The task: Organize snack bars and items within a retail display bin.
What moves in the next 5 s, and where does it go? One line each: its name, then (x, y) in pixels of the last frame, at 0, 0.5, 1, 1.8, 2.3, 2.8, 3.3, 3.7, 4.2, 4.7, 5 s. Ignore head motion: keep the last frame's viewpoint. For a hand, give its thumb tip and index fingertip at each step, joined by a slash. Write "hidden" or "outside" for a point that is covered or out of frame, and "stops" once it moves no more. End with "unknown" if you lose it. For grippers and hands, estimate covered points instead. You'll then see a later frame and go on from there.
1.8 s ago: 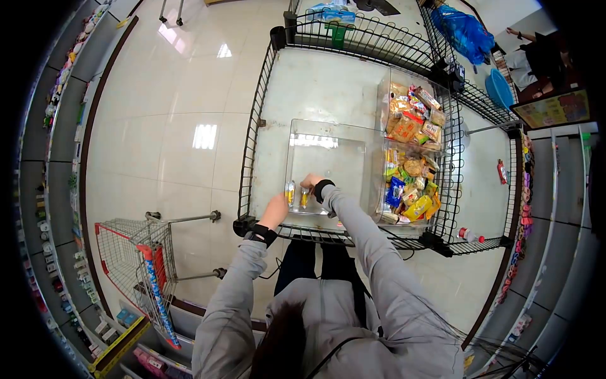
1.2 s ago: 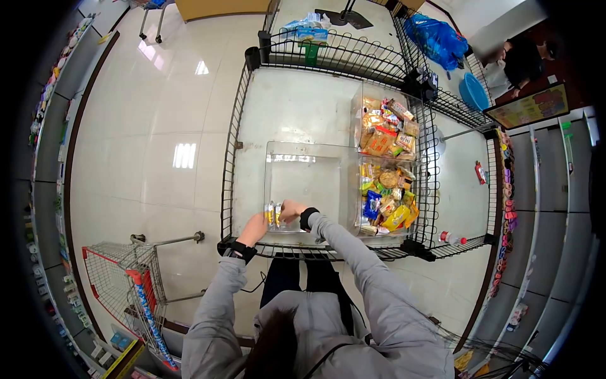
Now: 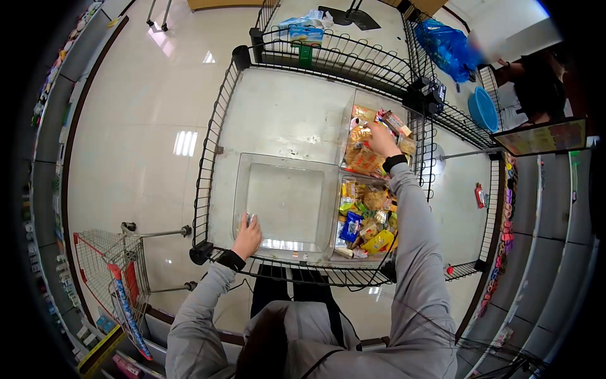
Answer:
white and silver snack bar: hidden hidden hidden hidden (284, 212) (259, 228) (257, 227) stops
left hand: (259, 236)/(256, 229) (260, 230)/(259, 225) (256, 233)/(255, 227) (256, 233)/(254, 227) (253, 237)/(252, 228) (230, 223)/(225, 212) (237, 222)/(235, 213) (236, 223)/(234, 212) (255, 254)/(256, 236) (256, 247)/(256, 232) (256, 246)/(257, 231)
right hand: (369, 134)/(367, 128) (356, 144)/(355, 133) (382, 147)/(385, 133) (370, 118)/(371, 115) (280, 217)/(288, 210) (257, 231)/(264, 225) (255, 229)/(262, 226) (257, 229)/(262, 226) (258, 227)/(263, 226) (378, 116)/(381, 115) (359, 120)/(359, 119)

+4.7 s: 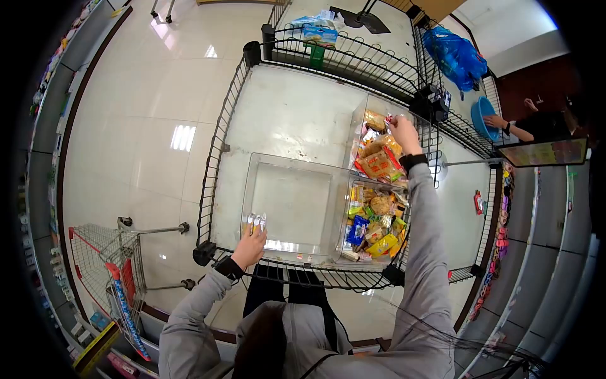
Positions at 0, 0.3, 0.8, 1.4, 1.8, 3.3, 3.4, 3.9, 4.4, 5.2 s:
red and white snack bar: hidden hidden hidden (376, 150) (286, 228) (270, 227) stops
yellow and silver snack bar: hidden hidden hidden hidden hidden hidden hidden hidden (352, 233) (275, 225)
blue snack packet: (357, 230) (357, 230) (357, 230) (357, 230) (357, 230) (357, 230) (357, 230) (361, 222) (370, 227) (368, 230)
left hand: (262, 249)/(264, 233) (263, 248)/(265, 233) (262, 246)/(264, 232) (262, 250)/(264, 235) (257, 251)/(263, 235) (274, 256)/(277, 240) (276, 255)/(279, 240) (281, 254)/(282, 237) (272, 254)/(278, 237) (263, 255)/(272, 238)
right hand: (391, 123)/(393, 121) (368, 124)/(368, 123) (362, 128)/(366, 128) (388, 155)/(386, 154) (289, 223)/(294, 223) (371, 215)/(368, 208) (399, 196)/(396, 191) (352, 233)/(350, 232) (349, 234)/(360, 235) (273, 223)/(276, 225)

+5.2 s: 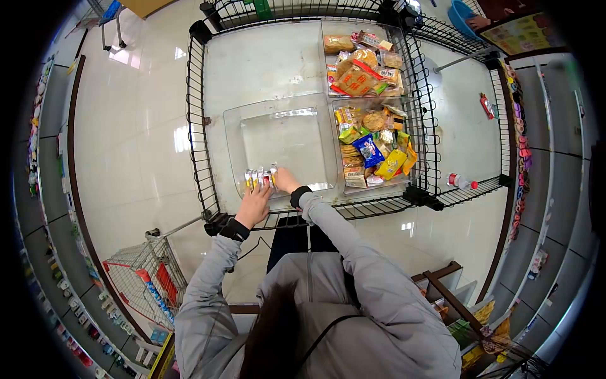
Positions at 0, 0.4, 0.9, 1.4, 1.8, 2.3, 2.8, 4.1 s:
brown and silver snack bar: hidden hidden hidden hidden hidden (317, 81) (281, 173) hidden
left hand: (267, 206)/(270, 186) (273, 198)/(277, 173) (275, 199)/(276, 176) (279, 197)/(274, 177) (279, 198)/(275, 177) (276, 197)/(276, 177) (276, 197)/(273, 171) (284, 179)/(283, 174)
right hand: (270, 172)/(275, 174) (275, 178)/(279, 178) (350, 37)/(350, 35) (330, 55)/(331, 53) (343, 47)/(345, 45) (316, 90)/(319, 82) (277, 173)/(285, 170) (338, 42)/(335, 41)

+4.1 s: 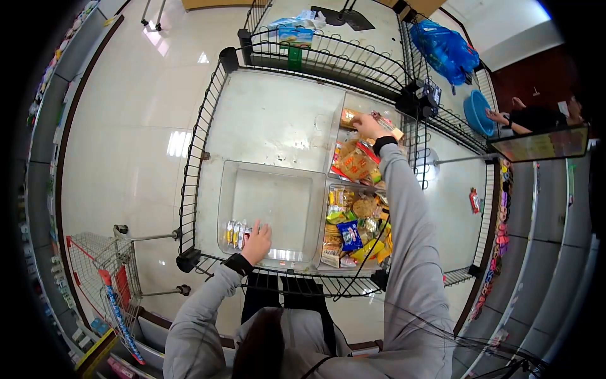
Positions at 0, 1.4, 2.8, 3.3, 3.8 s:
white and silver snack bar: hidden (382, 127) (270, 242) hidden hidden
left hand: (264, 241)/(264, 235) (264, 244)/(264, 238) (267, 231)/(273, 225) (268, 235)/(272, 231) (268, 234)/(271, 230)
right hand: (354, 122)/(352, 120) (383, 113)/(387, 115) (269, 244)/(273, 233) (334, 218)/(338, 207) (368, 163)/(373, 142)

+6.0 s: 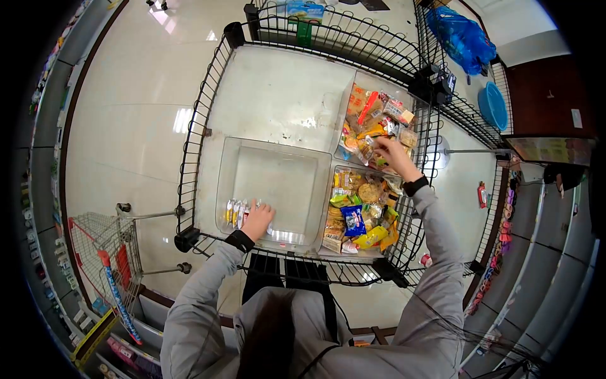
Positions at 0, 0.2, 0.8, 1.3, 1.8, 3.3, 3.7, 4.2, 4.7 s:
brown and silver snack bar: (369, 152) (358, 174) (274, 224) (276, 220) hidden hidden hidden hidden hidden
orange and green cracker packet: hidden hidden (381, 157) (381, 157) (381, 157) (396, 149) (340, 176) (245, 174) (236, 172)
left hand: (265, 217)/(270, 212) (264, 217)/(270, 211) (270, 226)/(273, 211) (274, 219)/(276, 207) (277, 222)/(278, 210) (268, 222)/(275, 211) (269, 222)/(275, 211) (274, 219)/(274, 211) (269, 222)/(272, 212)
right hand: (377, 149)/(379, 144) (369, 174)/(372, 170) (277, 210)/(277, 208) (276, 221)/(280, 212) (326, 198)/(334, 197) (409, 142)/(409, 149) (353, 175)/(352, 178) (238, 174)/(249, 172) (232, 173)/(242, 166)

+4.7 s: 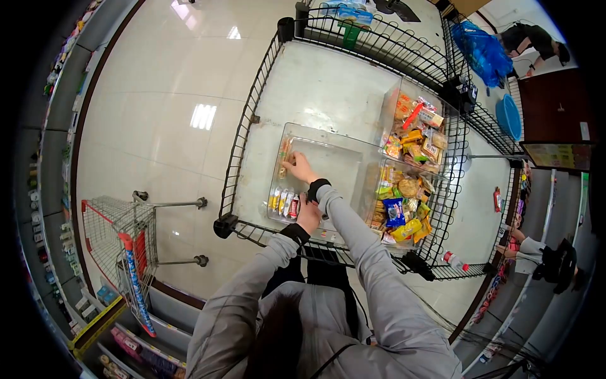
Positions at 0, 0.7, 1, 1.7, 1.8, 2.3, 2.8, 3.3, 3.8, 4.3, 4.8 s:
red-edged round cracker packet: (411, 117) (411, 117) (411, 117) (411, 117) (413, 115) (408, 128) (418, 146) (400, 143) stops
clear packet of golden crackers: hidden hidden hidden hidden hidden hidden hidden hidden (404, 100) (445, 96) (311, 165)
left hand: (317, 210)/(320, 201) (320, 207)/(323, 199) (305, 193)/(306, 183) (290, 178)/(291, 168) (290, 179)/(291, 168) (290, 181)/(288, 172) (288, 182)/(288, 172) (288, 179)/(287, 169) (288, 180)/(290, 168) (286, 183)/(287, 171) (286, 183)/(287, 172)
right hand: (283, 160)/(292, 154) (288, 163)/(293, 154) (299, 166)/(293, 155) (426, 122)/(429, 124) (419, 114)/(423, 118) (412, 119)/(416, 125) (434, 132)/(439, 133) (403, 100)/(403, 92) (404, 104)/(409, 92) (440, 95)/(449, 92) (309, 158)/(312, 161)

